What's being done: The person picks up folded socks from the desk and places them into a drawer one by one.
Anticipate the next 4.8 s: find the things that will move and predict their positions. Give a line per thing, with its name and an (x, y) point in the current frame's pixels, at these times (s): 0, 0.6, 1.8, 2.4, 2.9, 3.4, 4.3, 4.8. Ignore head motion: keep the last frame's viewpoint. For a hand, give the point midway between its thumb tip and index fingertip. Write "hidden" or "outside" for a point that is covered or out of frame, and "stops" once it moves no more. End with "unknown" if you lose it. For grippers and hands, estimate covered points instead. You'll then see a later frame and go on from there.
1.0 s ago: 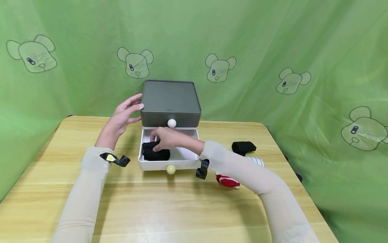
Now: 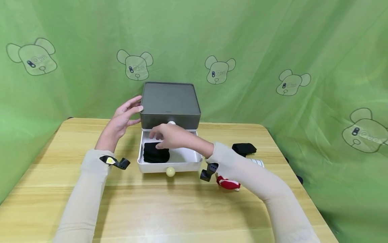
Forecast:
folded black socks: (244, 149) (244, 149) (244, 149) (243, 149) (242, 148) (238, 145) (222, 132) (194, 137)
right hand: (164, 143) (205, 129) (250, 142) (250, 147) (250, 148) (245, 144) (230, 133) (206, 137)

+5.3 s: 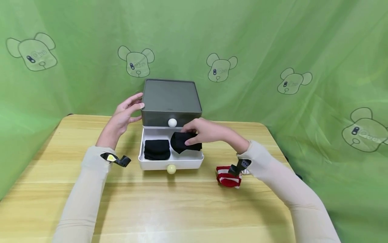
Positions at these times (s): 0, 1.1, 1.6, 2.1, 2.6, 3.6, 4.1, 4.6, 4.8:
right hand: (193, 141) (190, 146) (190, 145) (190, 143) (190, 143) (185, 146) (181, 191) (180, 180) (178, 178)

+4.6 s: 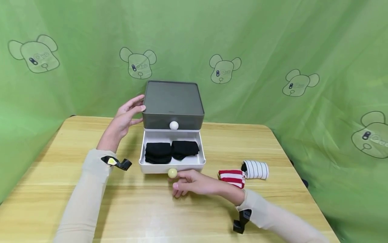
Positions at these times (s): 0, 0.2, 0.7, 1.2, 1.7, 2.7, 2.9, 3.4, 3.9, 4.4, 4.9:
folded black socks: (158, 153) (158, 153) (158, 153) (158, 146) (160, 138) hidden hidden hidden hidden hidden hidden
folded black socks: (185, 149) (185, 149) (185, 149) (184, 143) (183, 136) hidden hidden hidden hidden hidden hidden
white drawer with yellow knob: (173, 154) (173, 154) (172, 154) (172, 148) (173, 142) (172, 136) stops
right hand: (181, 184) (179, 182) (179, 177) (178, 170) (180, 156) (179, 144) (179, 144) (186, 150) (181, 152) (180, 152) (180, 160)

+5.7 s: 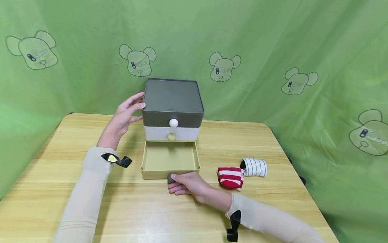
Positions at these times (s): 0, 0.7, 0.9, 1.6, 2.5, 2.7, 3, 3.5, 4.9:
red and white striped socks: (230, 178) (230, 178) (230, 178) (230, 178) (230, 179) (230, 179) (229, 178) (205, 160) (158, 159)
right hand: (179, 178) (181, 184) (186, 177) (225, 165) (235, 176) (235, 175) (233, 174) (211, 157) (166, 154)

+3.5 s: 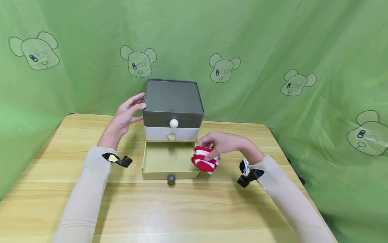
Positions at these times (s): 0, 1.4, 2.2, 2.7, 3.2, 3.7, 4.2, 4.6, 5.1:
red and white striped socks: (206, 159) (159, 159) (156, 162) stops
white socks with thin black stripes: (246, 166) (246, 166) (246, 166) (246, 166) (246, 166) (246, 166) (246, 166) (255, 169) (253, 167)
right hand: (211, 157) (166, 154) (162, 156) (163, 155) (194, 149) (246, 150) (259, 161) (258, 164) (255, 163)

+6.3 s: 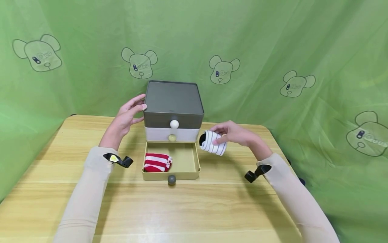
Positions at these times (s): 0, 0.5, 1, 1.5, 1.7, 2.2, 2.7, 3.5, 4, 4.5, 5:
white socks with thin black stripes: (213, 142) (192, 147) (185, 155) (184, 159) stops
right hand: (220, 139) (200, 143) (192, 151) (191, 156) (191, 156) (189, 157) (188, 156) (187, 156) (188, 154) (186, 174) (183, 188)

